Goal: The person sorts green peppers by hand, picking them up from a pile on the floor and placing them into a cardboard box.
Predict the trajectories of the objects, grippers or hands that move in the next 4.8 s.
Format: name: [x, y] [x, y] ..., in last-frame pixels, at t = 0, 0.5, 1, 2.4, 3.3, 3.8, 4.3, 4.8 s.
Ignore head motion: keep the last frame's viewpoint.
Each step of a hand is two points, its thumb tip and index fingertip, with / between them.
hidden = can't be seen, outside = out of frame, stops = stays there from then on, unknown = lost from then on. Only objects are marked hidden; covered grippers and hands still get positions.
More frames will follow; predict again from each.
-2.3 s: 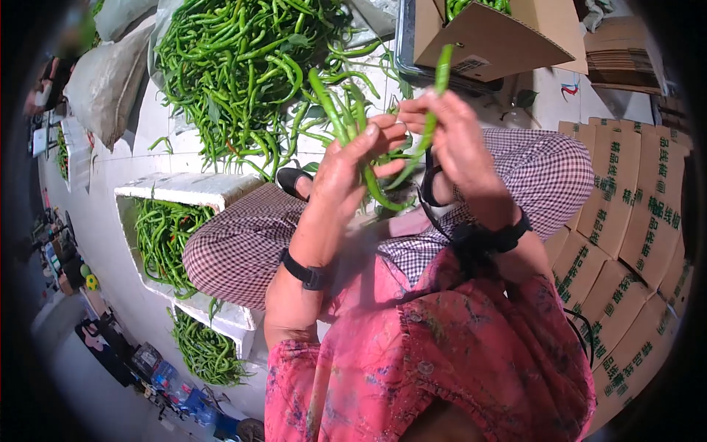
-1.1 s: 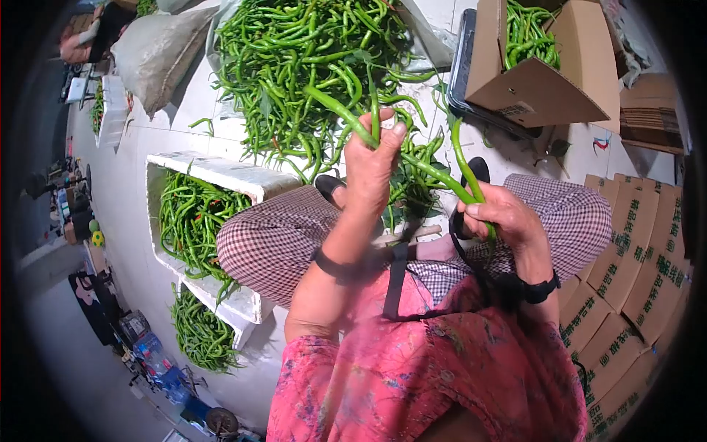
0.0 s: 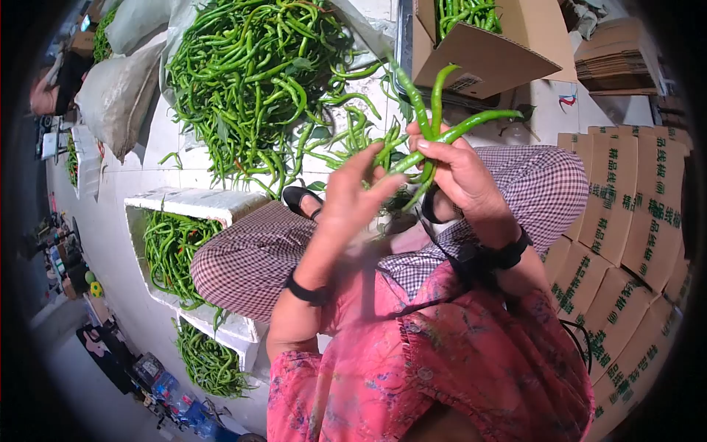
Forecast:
bunch of long green peppers: [433, 127] [430, 127] [395, 146] [442, 103] [417, 111] [509, 16] hidden hidden
few thin green peppers: [381, 160] [354, 146] [330, 118] [325, 107] [358, 132] [127, 232] hidden hidden
left hand: [392, 178]/[379, 150] [346, 148]/[361, 133] [344, 141]/[344, 125] [336, 128]/[342, 115] [363, 135]/[365, 126] [126, 232]/[128, 222] [305, 166]/[303, 136] [371, 180]/[377, 137]
right hand: [423, 141]/[413, 128] [429, 154]/[408, 124] [403, 184]/[401, 140] [451, 133]/[435, 116] [420, 137]/[404, 113] [545, 7]/outside [387, 180]/[387, 204] [389, 172]/[380, 181]

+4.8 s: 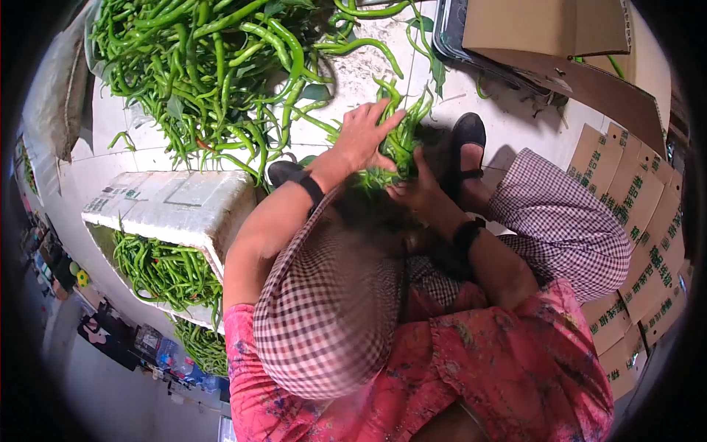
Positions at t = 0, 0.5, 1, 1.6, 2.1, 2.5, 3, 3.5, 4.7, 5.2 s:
bunch of small green peppers with leaves: [398, 138] [403, 138] [436, 111] [120, 341] [154, 327] hidden hidden hidden hidden hidden
large handful of long green peppers: hidden hidden hidden hidden hidden hidden hidden [178, 53] [176, 30] [193, 80]
left hand: [391, 167]/[405, 112] [402, 166]/[400, 120] [427, 146]/[431, 90] [143, 356]/[92, 345] [137, 292]/[125, 298] [124, 274]/[115, 262] [184, 123]/[171, 129] [179, 124]/[181, 130] [152, 39]/[171, 42] [179, 89]/[191, 69]
right hand: [415, 159]/[398, 161] [400, 163]/[390, 140] [448, 131]/[414, 127] [136, 392]/[142, 384] [179, 306]/[183, 282] [372, 149]/[373, 153] [326, 91]/[321, 91] [258, 34]/[260, 28] [189, 6]/outside [239, 80]/[221, 55]

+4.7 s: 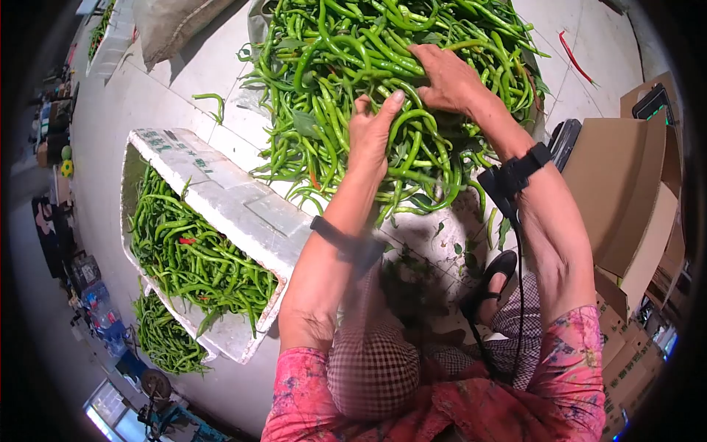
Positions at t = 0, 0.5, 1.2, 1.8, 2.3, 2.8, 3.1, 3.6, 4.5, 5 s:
large handful of long green peppers: [400, 94] [399, 155] [338, 243] hidden outside [452, 381] [455, 371] [444, 354] [465, 346] [462, 344]
bunch of long curved green peppers: hidden hidden hidden hidden hidden [529, 354] [533, 349] [612, 328] [515, 336] [582, 325]
left hand: [402, 95]/[380, 93] [417, 171]/[412, 151] [327, 238]/[364, 173] unknown
right hand: [419, 84]/[414, 48] [434, 187]/[433, 159] [462, 347]/[487, 310] [550, 347]/[542, 319] [567, 382]/[581, 350] [541, 369]/[518, 357] [549, 373]/[528, 361] [604, 359]/[598, 343] [466, 384]/[483, 359] [581, 338]/[569, 318]

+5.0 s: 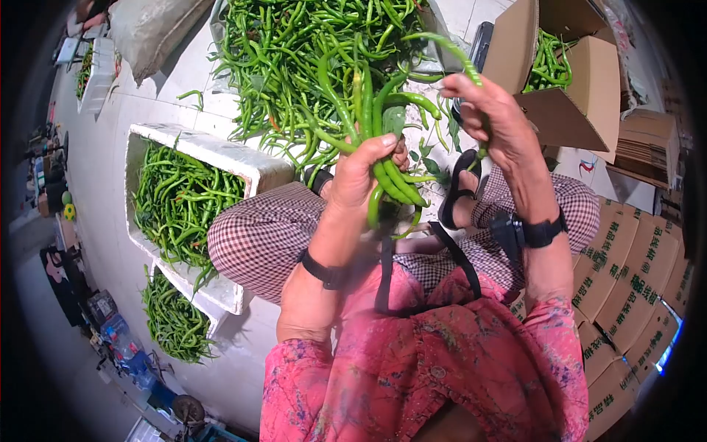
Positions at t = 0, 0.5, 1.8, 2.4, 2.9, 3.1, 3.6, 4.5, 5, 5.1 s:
large handful of long green peppers: [370, 138] [361, 143] [361, 148] [359, 153] [369, 152] [371, 145] [391, 145] [376, 185] [385, 187] [384, 188]
bunch of long curved green peppers: [470, 72] [436, 30] [411, 101] [393, 123] [455, 109] [458, 105] [422, 106] [430, 112] [515, 86] [491, 106]
left hand: [386, 136]/[396, 131] [369, 129]/[376, 126] [364, 123]/[367, 118] [338, 119]/[355, 118] [352, 116]/[369, 113] [388, 126]/[387, 118] [419, 148]/[406, 124] [411, 160]/[403, 124] [378, 127]/[384, 124] [368, 117]/[379, 115]
right hand: [472, 76]/[459, 80] [426, 40]/[417, 47] [413, 115]/[414, 122] [381, 162]/[392, 150] [449, 112]/[438, 108] [453, 116]/[438, 110] [402, 129]/[399, 124] [412, 120]/[411, 111] [509, 62]/[498, 62] [477, 92]/[470, 88]

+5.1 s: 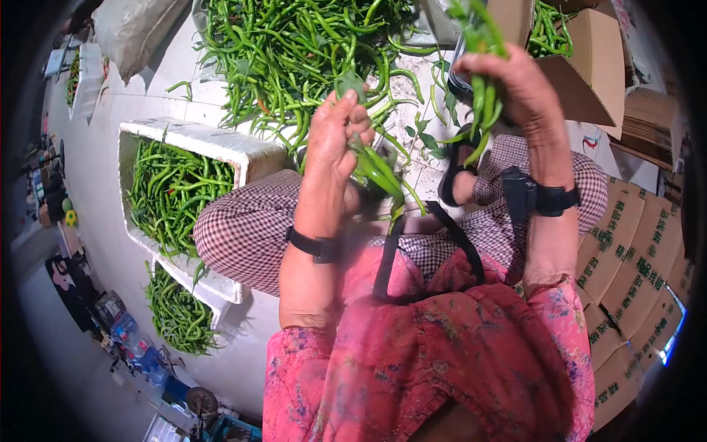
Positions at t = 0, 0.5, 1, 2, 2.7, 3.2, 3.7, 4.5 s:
bunch of long curved green peppers: [486, 72] [418, 115] [416, 149] [428, 130] [444, 126] [444, 124] [445, 123] [439, 130]
pair of slender green peppers: hidden hidden hidden hidden [267, 125] [314, 135] [331, 150] [360, 153]
left hand: [351, 91]/[364, 88] [341, 87]/[356, 78] [333, 80]/[354, 68] [156, 198]/[137, 173] [270, 131]/[279, 119] [288, 126]/[316, 113] [300, 121]/[324, 106] [341, 125]/[351, 110]
right hand: [470, 57]/[462, 53] [410, 130]/[390, 107] [399, 154]/[386, 147] [419, 131]/[406, 131] [436, 148]/[403, 112] [442, 139]/[411, 108] [443, 113]/[419, 100] [444, 97]/[421, 92]

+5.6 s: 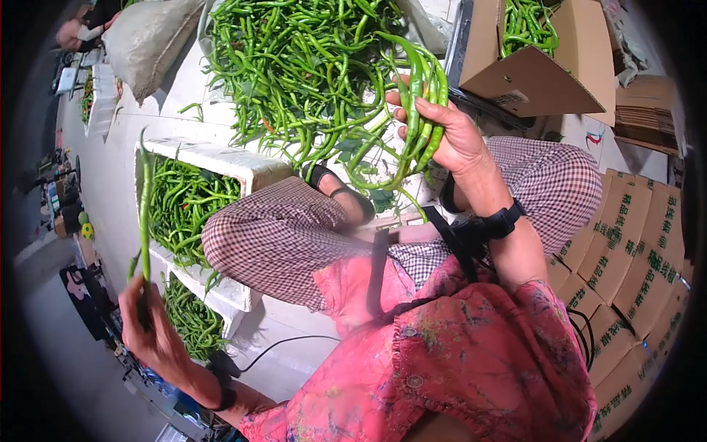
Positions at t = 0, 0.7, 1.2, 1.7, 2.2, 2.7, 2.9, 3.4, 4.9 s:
bunch of long curved green peppers: [423, 110] [379, 129] [418, 128] [429, 121] [455, 104] [415, 127] [394, 130] [400, 132] [357, 149]
small bunch of green peppers: hidden [321, 83] [345, 122] [365, 137] [327, 150] [339, 147] [353, 132] [337, 121] [343, 130]
left hand: [151, 293]/[142, 278] [352, 105]/[353, 111] [375, 136]/[362, 122] [370, 137]/[370, 125] [307, 130]/[321, 107] [318, 131]/[332, 99] [364, 124]/[356, 109] [348, 113]/[335, 106] [341, 124]/[346, 97]
right hand: [421, 100]/[402, 77] [378, 170]/[363, 138] [417, 104]/[387, 94] [416, 104]/[399, 97] [442, 94]/[425, 92] [396, 132]/[386, 136] [369, 153]/[371, 131] [392, 125]/[379, 129] [432, 110]/[415, 97]

